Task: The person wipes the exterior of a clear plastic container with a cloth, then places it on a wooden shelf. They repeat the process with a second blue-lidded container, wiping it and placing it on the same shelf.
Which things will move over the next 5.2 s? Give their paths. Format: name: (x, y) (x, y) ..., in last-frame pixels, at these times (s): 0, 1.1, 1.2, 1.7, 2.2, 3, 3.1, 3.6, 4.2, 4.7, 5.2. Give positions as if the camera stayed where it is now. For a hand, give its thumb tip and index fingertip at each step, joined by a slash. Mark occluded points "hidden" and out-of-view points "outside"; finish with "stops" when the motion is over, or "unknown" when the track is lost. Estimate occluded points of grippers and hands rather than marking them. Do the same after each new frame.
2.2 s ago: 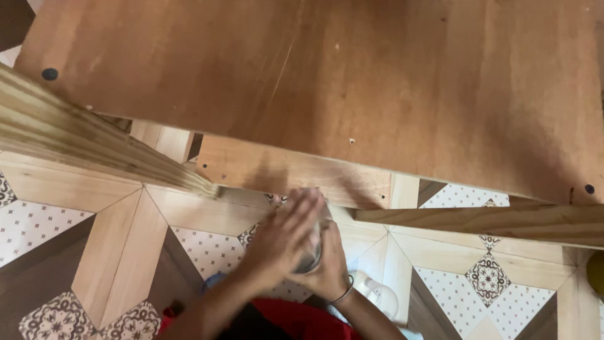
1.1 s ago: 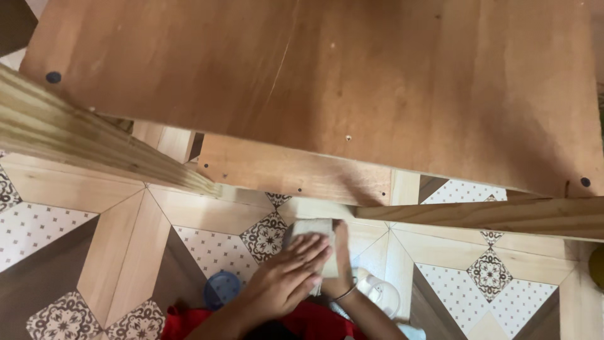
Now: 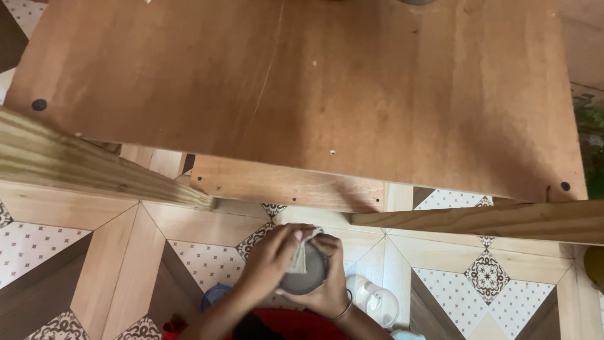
clear jar with grey lid: (306, 271) (312, 254) (311, 261) (308, 249) (324, 243) (311, 251) (310, 249) (317, 246) hidden hidden (314, 240)
beige cloth: (300, 250) (281, 262) (282, 252) (261, 242) (304, 232) (265, 233) (259, 230) (276, 256) (298, 251) (300, 282) (316, 277)
left hand: (294, 237)/(302, 234) (270, 238)/(311, 254) (271, 244)/(299, 246) (266, 236)/(262, 234) (301, 250)/(305, 224) (241, 212)/(254, 204) (231, 203)/(248, 194) (258, 210)/(277, 209) (315, 254)/(314, 229) (314, 248)/(316, 229) (308, 273)/(295, 241)
right hand: (281, 293)/(318, 242) (294, 278)/(334, 230) (287, 285)/(330, 236) (296, 272)/(322, 223) (298, 260)/(328, 216) (299, 273)/(320, 227) (301, 270)/(323, 226) (296, 270)/(321, 220) (306, 250)/(302, 230) (284, 287)/(288, 255) (331, 237)/(322, 224)

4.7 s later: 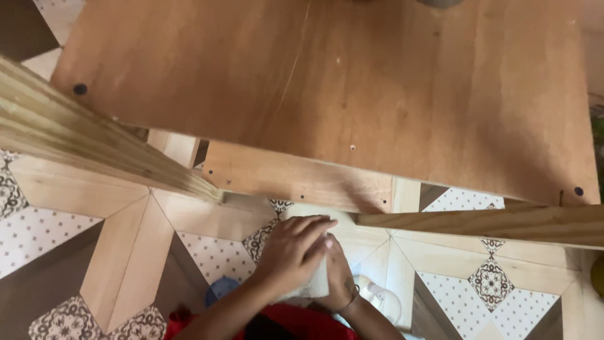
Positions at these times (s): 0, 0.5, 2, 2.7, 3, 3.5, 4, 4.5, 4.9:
clear jar with grey lid: hidden (323, 237) (318, 268) (309, 253) (303, 278) (316, 252) (292, 259) (327, 239) (320, 254)
beige cloth: (311, 277) (328, 272) (320, 244) (294, 247) (307, 262) (316, 247) (280, 241) (314, 253) (309, 263)
left hand: (326, 244)/(327, 226) (321, 267)/(309, 236) (317, 218)/(298, 187) (304, 222)/(299, 203) (319, 223)/(327, 201) (309, 236)/(311, 214) (283, 211)/(295, 220) (336, 289)/(334, 256) (304, 241)/(300, 222)
right hand: (293, 282)/(298, 251) (341, 235)/(331, 222) (336, 226)/(315, 222) (304, 283)/(316, 224) (298, 304)/(312, 224) (305, 271)/(316, 219) (293, 287)/(305, 233) (354, 218)/(314, 231) (342, 229)/(309, 232)

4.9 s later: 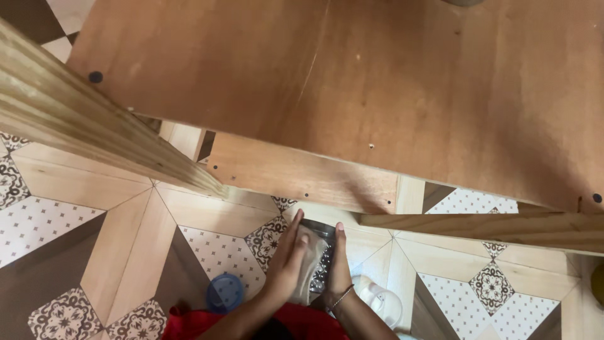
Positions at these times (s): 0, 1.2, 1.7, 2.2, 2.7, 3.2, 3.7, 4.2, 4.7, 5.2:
clear jar with grey lid: (319, 253) (319, 236) (299, 261) (315, 250) (312, 255) (295, 273) (319, 261) (330, 255) (329, 269) (342, 240)
beige cloth: (308, 262) (262, 238) (297, 244) (302, 242) (300, 240) (293, 255) (319, 246) (325, 245) (326, 253) (325, 256)
left hand: (303, 239)/(299, 221) (247, 218)/(262, 211) (310, 235)/(302, 208) (303, 244)/(305, 213) (301, 247)/(302, 211) (303, 234)/(309, 225) (327, 251)/(326, 225) (322, 256)/(321, 226) (322, 248)/(317, 222) (342, 290)/(330, 253)
right hand: (342, 228)/(308, 231) (299, 256)/(335, 213) (288, 279)/(306, 238) (292, 274)/(318, 229) (299, 276)/(318, 234) (284, 294)/(307, 248) (294, 278)/(306, 237) (349, 252)/(338, 224) (355, 240)/(326, 231) (364, 227)/(343, 219)

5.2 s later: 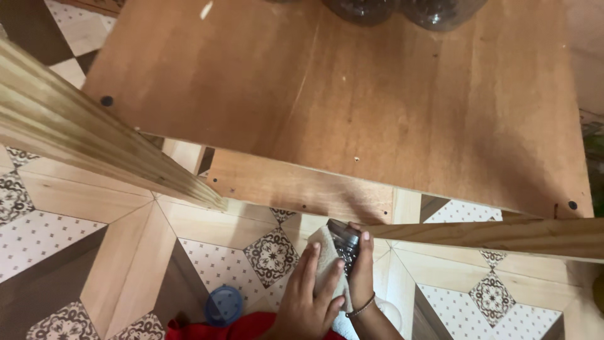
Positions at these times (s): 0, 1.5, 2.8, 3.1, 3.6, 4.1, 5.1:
clear jar with grey lid: (343, 247) (320, 264) (313, 260) hidden hidden hidden hidden
beige cloth: (327, 263) (287, 265) (304, 242) (318, 235) (317, 224) (316, 225) (317, 250)
left hand: (343, 296)/(332, 259) (285, 244)/(311, 247) (300, 255)/(300, 222) (323, 267)/(321, 230) (321, 256)/(319, 218) (322, 258)/(322, 220) (323, 257)/(327, 224)
right hand: (365, 235)/(345, 227) (296, 289)/(344, 244) (299, 279)/(323, 241) (294, 261)/(307, 236) (306, 258)/(328, 224) (310, 252)/(332, 221) (290, 290)/(304, 250)

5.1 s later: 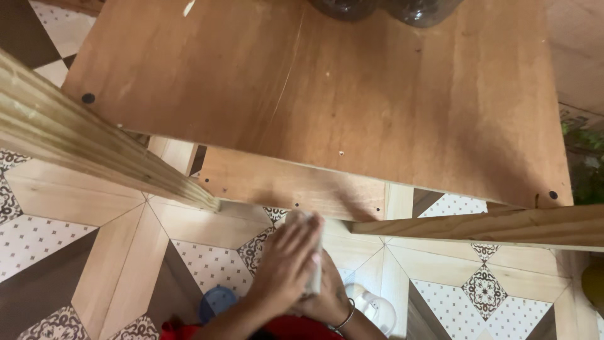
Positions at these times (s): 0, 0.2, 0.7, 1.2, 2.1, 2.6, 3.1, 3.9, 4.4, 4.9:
clear jar with grey lid: hidden (314, 262) (306, 265) (329, 237) (301, 258) (305, 225) (304, 191) (309, 189) (291, 204) (330, 193)
beige cloth: (308, 247) (300, 248) (296, 261) (310, 252) (275, 265) (258, 219) (294, 195) (303, 187) (280, 192) (309, 194)
left hand: (314, 254)/(317, 222) (302, 255)/(306, 226) (303, 235)/(310, 230) (327, 282)/(327, 253) (284, 261)/(296, 265) (256, 226)/(257, 214) (294, 177)/(290, 157) (298, 177)/(284, 160) (280, 169)/(280, 165) (314, 217)/(311, 189)
right hand: (283, 289)/(296, 248) (297, 270)/(318, 236) (288, 284)/(309, 236) (345, 222)/(339, 222) (278, 285)/(317, 235) (290, 247)/(320, 203) (291, 190)/(298, 164) (291, 199)/(310, 170) (279, 227)/(296, 183) (328, 181)/(303, 184)

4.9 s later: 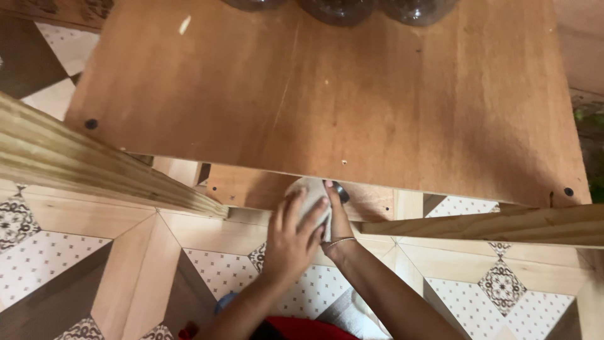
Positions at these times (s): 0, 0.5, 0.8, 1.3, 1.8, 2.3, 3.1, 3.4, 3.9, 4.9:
clear jar with grey lid: (334, 197) (293, 204) (289, 195) hidden hidden hidden hidden hidden hidden hidden
beige cloth: (311, 201) (269, 214) (265, 203) (261, 192) (290, 189) (271, 199) (286, 242) (303, 296) (304, 313) hidden
small clear plastic container: (368, 310) (368, 310) (368, 310) (368, 310) (368, 310) (368, 310) (324, 279) (310, 291) (309, 305) (312, 268)
left hand: (318, 224)/(313, 196) (266, 204)/(286, 204) (265, 197)/(277, 199) (262, 194)/(253, 185) (285, 178)/(277, 169) (269, 192)/(261, 182) (283, 234)/(282, 229) (307, 296)/(309, 287) (314, 310)/(315, 308) (313, 272)/(316, 265)
right hand: (331, 185)/(306, 189) (275, 225)/(300, 185) (272, 218)/(304, 171) (293, 185)/(310, 168) (306, 205)/(301, 178) (368, 275)/(371, 258) (316, 304)/(329, 251) (296, 304)/(304, 267) (301, 311)/(296, 285) (305, 272)/(300, 244)

